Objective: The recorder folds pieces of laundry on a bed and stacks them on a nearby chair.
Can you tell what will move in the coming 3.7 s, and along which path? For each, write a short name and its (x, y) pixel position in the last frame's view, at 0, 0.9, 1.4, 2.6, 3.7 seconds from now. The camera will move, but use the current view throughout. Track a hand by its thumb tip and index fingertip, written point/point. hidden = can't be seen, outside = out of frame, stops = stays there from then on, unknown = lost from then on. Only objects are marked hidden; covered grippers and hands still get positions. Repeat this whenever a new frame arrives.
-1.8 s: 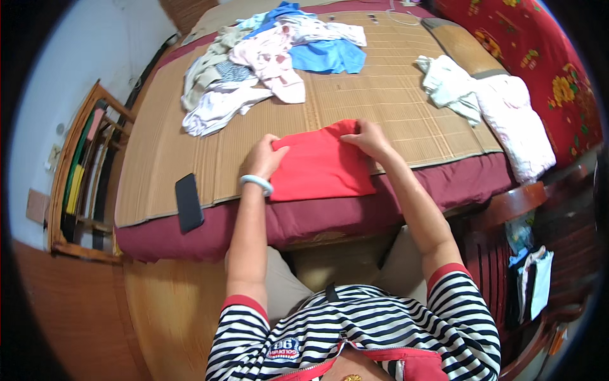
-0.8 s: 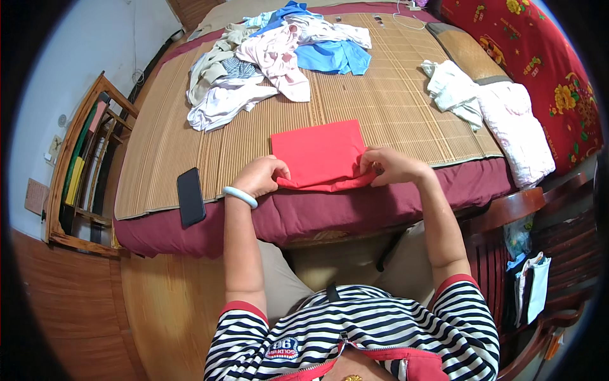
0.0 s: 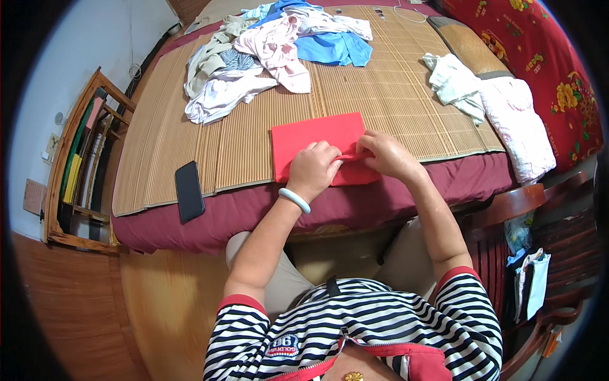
left hand: (340, 163)/(337, 157) (331, 170)/(315, 136) (322, 169)/(300, 132) (300, 139)/(285, 123) (316, 152)/(304, 130)
right hand: (364, 162)/(363, 151) (326, 148)/(329, 129) (342, 138)/(348, 116) (338, 189)/(333, 138) (337, 138)/(344, 118)

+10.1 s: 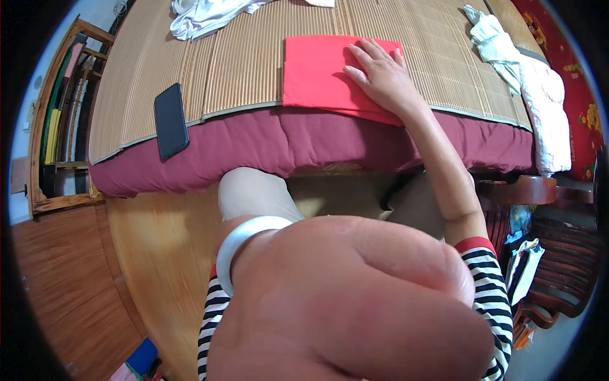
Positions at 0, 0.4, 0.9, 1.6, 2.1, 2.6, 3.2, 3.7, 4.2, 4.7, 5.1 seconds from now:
right hand: (350, 67)/(360, 44) (368, 59)/(380, 43) (339, 89)/(348, 59) (346, 88)/(355, 59) (397, 68)/(408, 52) (394, 86)/(409, 95) (397, 89)/(402, 89) (400, 98)/(403, 97) (353, 96)/(359, 65) (390, 73)/(404, 53) (397, 70)/(409, 53)

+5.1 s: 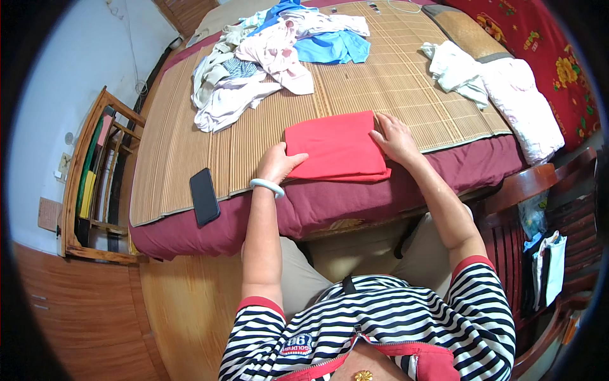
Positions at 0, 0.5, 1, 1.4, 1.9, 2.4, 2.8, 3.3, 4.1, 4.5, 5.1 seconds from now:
red folded garment: (334, 147) (334, 141) (348, 141) (349, 125) (352, 165) (338, 156) (341, 148) (351, 169) (555, 252) (566, 265) (555, 267)
left hand: (306, 156)/(293, 153) (302, 137)/(294, 126) (331, 150)/(294, 126) (321, 150)/(308, 132) (320, 149)/(317, 132) (303, 139)/(300, 134) (305, 139)/(300, 119) (337, 165)/(340, 134) (329, 151)/(323, 137) (317, 151)/(314, 137) (309, 152)/(304, 139)
right hand: (371, 132)/(379, 114) (356, 159)/(344, 176) (367, 134)/(356, 134) (366, 126)/(357, 112) (376, 149)/(357, 135) (365, 131)/(366, 116) (378, 125)/(373, 108) (367, 174)/(370, 139) (561, 229)/(565, 224) (574, 249)/(576, 249) (561, 256)/(563, 257)

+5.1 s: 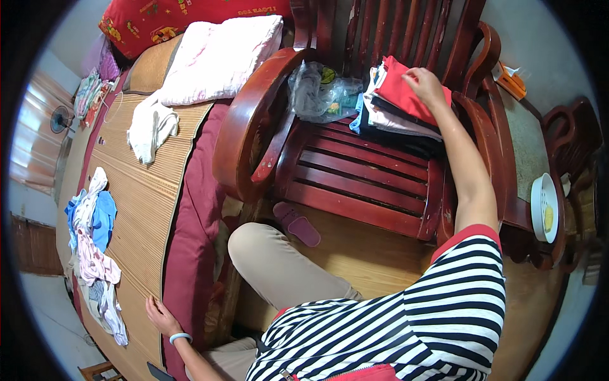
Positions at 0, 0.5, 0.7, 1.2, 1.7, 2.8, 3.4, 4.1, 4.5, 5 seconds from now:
pale pink long-sleeved shirt: (94, 259) (94, 259) (94, 259) (94, 259) (94, 259) (102, 282) (132, 286) (135, 287) (143, 292) (150, 286)
left hand: (157, 302)/(149, 297) (158, 299)/(151, 296) (158, 298)/(151, 295) (162, 297)/(157, 294) (168, 303)/(160, 296) (150, 303)/(148, 300) (144, 305)/(146, 311) (141, 309)/(143, 312) (141, 308)/(143, 310) (145, 307)/(143, 308)
right hand: (404, 76)/(408, 72) (326, 86)/(335, 70) (250, 109)/(252, 94) (161, 257)/(163, 253) (140, 269)/(142, 264) (156, 282)/(159, 278) (162, 320)/(166, 319) (141, 291)/(139, 286) (171, 331)/(168, 327) (150, 257)/(154, 249)

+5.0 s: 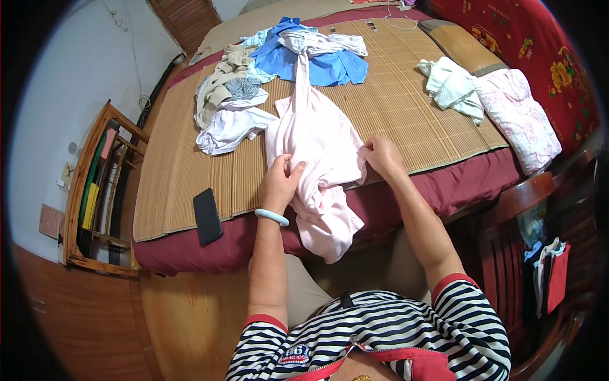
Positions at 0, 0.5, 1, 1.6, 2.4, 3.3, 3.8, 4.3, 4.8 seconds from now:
pale pink long-sleeved shirt: (318, 157) (312, 165) (298, 168) (284, 177) (324, 158) (314, 173) (319, 176) (330, 179) (333, 186)
left hand: (302, 166)/(290, 161) (295, 158)/(299, 166) (237, 156)/(246, 150) (196, 176)/(210, 157) (200, 175)/(207, 158) (236, 165)/(243, 149) (266, 184)/(265, 154) (299, 192)/(304, 160) (316, 195)/(325, 169)
right hand: (361, 147)/(370, 148) (307, 201)/(306, 194) (342, 156)/(343, 148) (316, 172)/(316, 161) (417, 107)/(417, 103) (359, 165)/(359, 156) (369, 198)/(362, 188) (347, 186)/(341, 180) (334, 176)/(337, 167)

